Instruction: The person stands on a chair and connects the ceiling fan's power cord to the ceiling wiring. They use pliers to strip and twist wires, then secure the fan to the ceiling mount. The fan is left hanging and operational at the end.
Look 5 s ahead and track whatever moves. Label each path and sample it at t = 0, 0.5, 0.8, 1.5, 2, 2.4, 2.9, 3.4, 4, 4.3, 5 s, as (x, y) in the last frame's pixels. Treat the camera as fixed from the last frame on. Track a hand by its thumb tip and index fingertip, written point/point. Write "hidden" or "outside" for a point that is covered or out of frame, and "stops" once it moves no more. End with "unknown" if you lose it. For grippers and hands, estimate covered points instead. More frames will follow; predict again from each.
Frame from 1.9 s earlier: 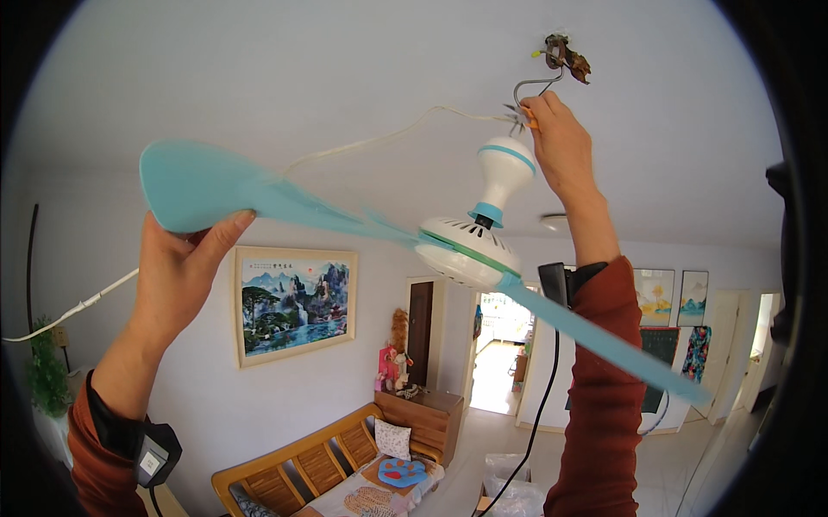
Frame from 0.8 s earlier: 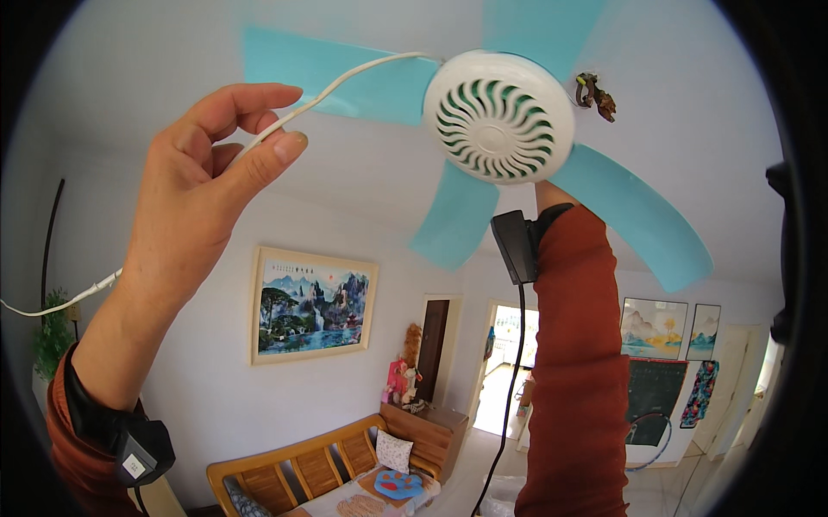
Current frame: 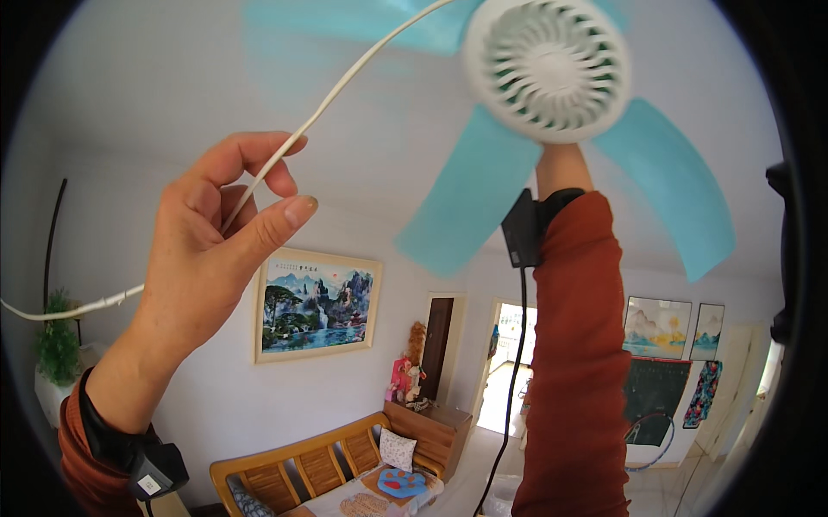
white fan with turquoise blades and cord: (547, 67) (488, 202) (518, 248) (548, 299) (548, 298) (529, 284) (580, 277) (573, 289) (529, 290) (544, 296) (539, 295)
small orange-handled pliers: hidden (542, 120) (557, 142) (596, 162) (602, 146) (612, 142) (658, 134) (647, 141) (604, 152) (621, 156) (616, 147)
left hand: (308, 200)/(303, 144) (342, 238)/(317, 161) (400, 248)/(339, 154) (343, 222)/(323, 189) (324, 266)/(315, 268) (297, 269)/(286, 273) (357, 274)/(352, 270) (348, 292)/(340, 285) (308, 292)/(298, 285) (352, 325)/(298, 215) (378, 283)/(373, 245)
right hand: (532, 77)/(531, 84) (542, 125)/(547, 130) (567, 151)/(572, 152) (584, 161)/(578, 154) (594, 141)/(604, 170) (603, 125)/(597, 162) (643, 121)/(637, 155) (632, 130)/(630, 161) (580, 136)/(583, 162) (597, 139)/(597, 167) (592, 134)/(593, 164)

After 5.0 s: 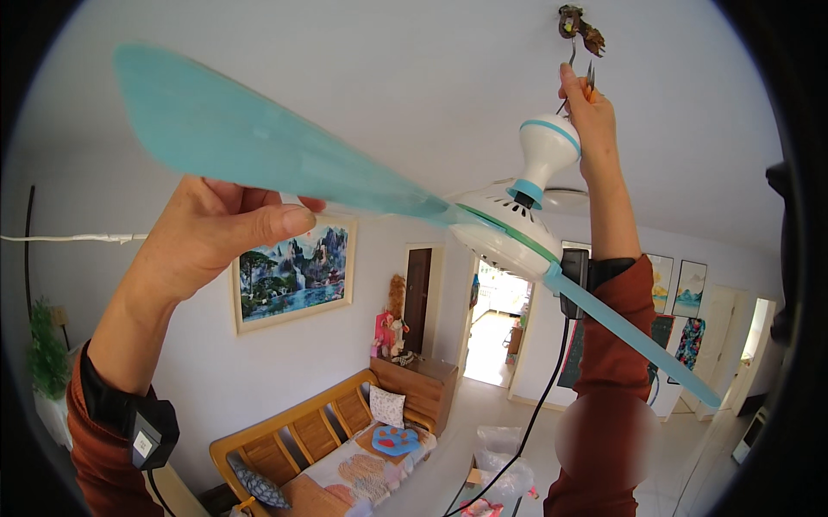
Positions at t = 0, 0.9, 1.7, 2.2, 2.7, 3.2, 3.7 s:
white fan with turquoise blades and cord: (507, 234) (496, 230) (463, 211) (498, 232) stops
small orange-handled pliers: (590, 83) (580, 80) (594, 59) (575, 50) stops
left hand: (313, 225)/(312, 186) (326, 189)/(324, 180) (287, 153)/(274, 161) (323, 148)/(306, 151) (322, 149)/(309, 157) (316, 169)/(303, 174) (319, 169)/(305, 173)
right hand: (563, 67)/(565, 100) (552, 64)/(548, 91) (601, 55)/(580, 81) (578, 57)/(563, 69) (578, 52)/(569, 65) (580, 43)/(563, 60) (575, 41)/(570, 59)

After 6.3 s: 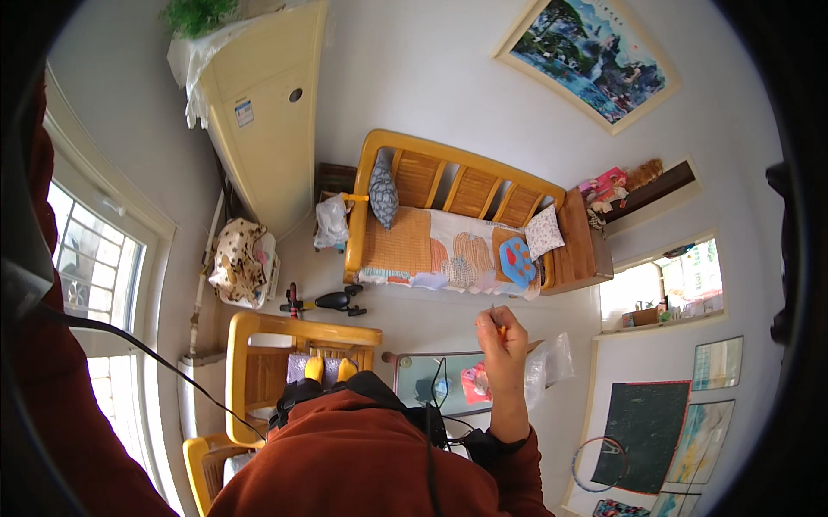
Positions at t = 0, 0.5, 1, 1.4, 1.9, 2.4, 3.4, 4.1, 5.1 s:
small orange-handled pliers: (499, 330) (452, 304) (434, 312) (426, 328) (418, 338) (424, 347) (434, 369) (454, 410) (486, 448)
right hand: (481, 318)/(481, 327) (439, 303)/(443, 314) (423, 313)/(424, 322) (417, 326)/(419, 334) (412, 339)/(414, 346) (417, 346)/(412, 354) (428, 370)/(423, 374) (451, 408)/(446, 408) (485, 444)/(480, 442)

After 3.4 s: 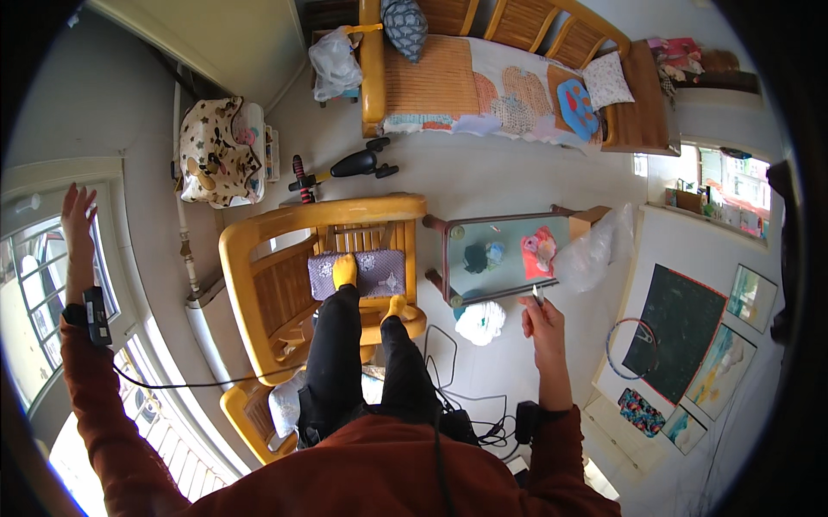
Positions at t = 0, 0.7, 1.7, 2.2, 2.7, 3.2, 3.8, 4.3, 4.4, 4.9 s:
small orange-handled pliers: (538, 296) (537, 321) (568, 370) (585, 355) (574, 284) (570, 289) (596, 314) (636, 110) (626, 67) (601, 26)
left hand: (80, 191)/(75, 183) (276, 194)/(269, 178) (260, 311)/(248, 263) (254, 333)/(240, 293) (273, 291)/(263, 268) (268, 306)/(260, 286) (260, 296)/(260, 267) (167, 113)/(177, 94) (132, 123)/(142, 106) unknown
right hand: (529, 299)/(520, 303) (533, 319)/(526, 319) (567, 365)/(561, 361) (589, 353)/(584, 348) (573, 280)/(566, 284) (567, 285)/(562, 289) (599, 307)/(590, 304) (634, 112)/(621, 111) (624, 66)/(611, 66) (596, 22)/(589, 29)

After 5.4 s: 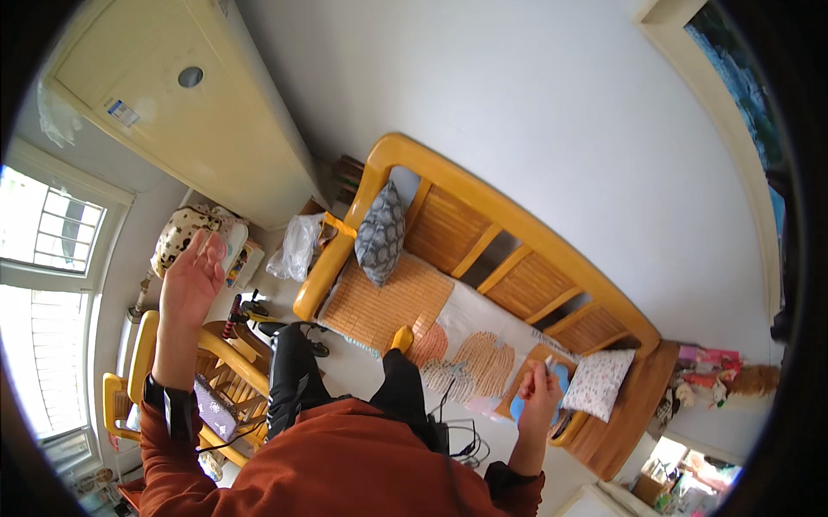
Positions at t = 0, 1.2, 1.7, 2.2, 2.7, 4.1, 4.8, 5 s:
small orange-handled pliers: (545, 371) (660, 260) (512, 289) (406, 318) (356, 320) (321, 463) (392, 477) (408, 490)
left hand: (189, 242)/(200, 224) (656, 282)/(657, 273) (508, 293)/(513, 284) (412, 308)/(416, 302) (363, 312)/(368, 304) (325, 459)/(323, 452) (397, 477)/(393, 468) (407, 492)/(403, 483)
right hand: (540, 363)/(528, 364) (659, 271)/(651, 262) (738, 214)/(763, 224) (701, 159)/(740, 154) (722, 142)/(755, 155) (527, 115)/(498, 119) (464, 170)/(450, 174) (450, 174)/(438, 179)

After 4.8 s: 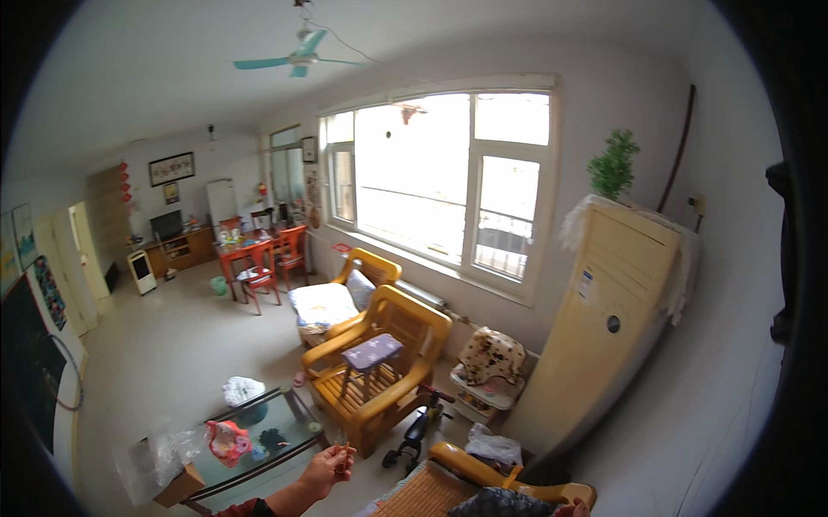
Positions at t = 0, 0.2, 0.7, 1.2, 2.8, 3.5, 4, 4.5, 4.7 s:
small orange-handled pliers: (344, 448) (326, 453) (259, 446) (232, 432) (205, 420) (217, 411) (261, 390) (287, 400) (293, 396)
left hand: (343, 452)/(352, 453) (326, 452)/(335, 453) (259, 443)/(264, 442) (233, 429)/(236, 429) (205, 415)/(207, 414) (218, 416)/(225, 414) (256, 397)/(269, 402) (280, 395)/(291, 414) (292, 393)/(304, 411)
right hand: (586, 497)/(581, 492) (581, 492)/(576, 487) (513, 449)/(509, 444) (451, 420)/(448, 416) (354, 392)/(351, 391) (402, 390)/(398, 390) (321, 392)/(315, 389) (293, 390)/(282, 386) (301, 388)/(291, 391)

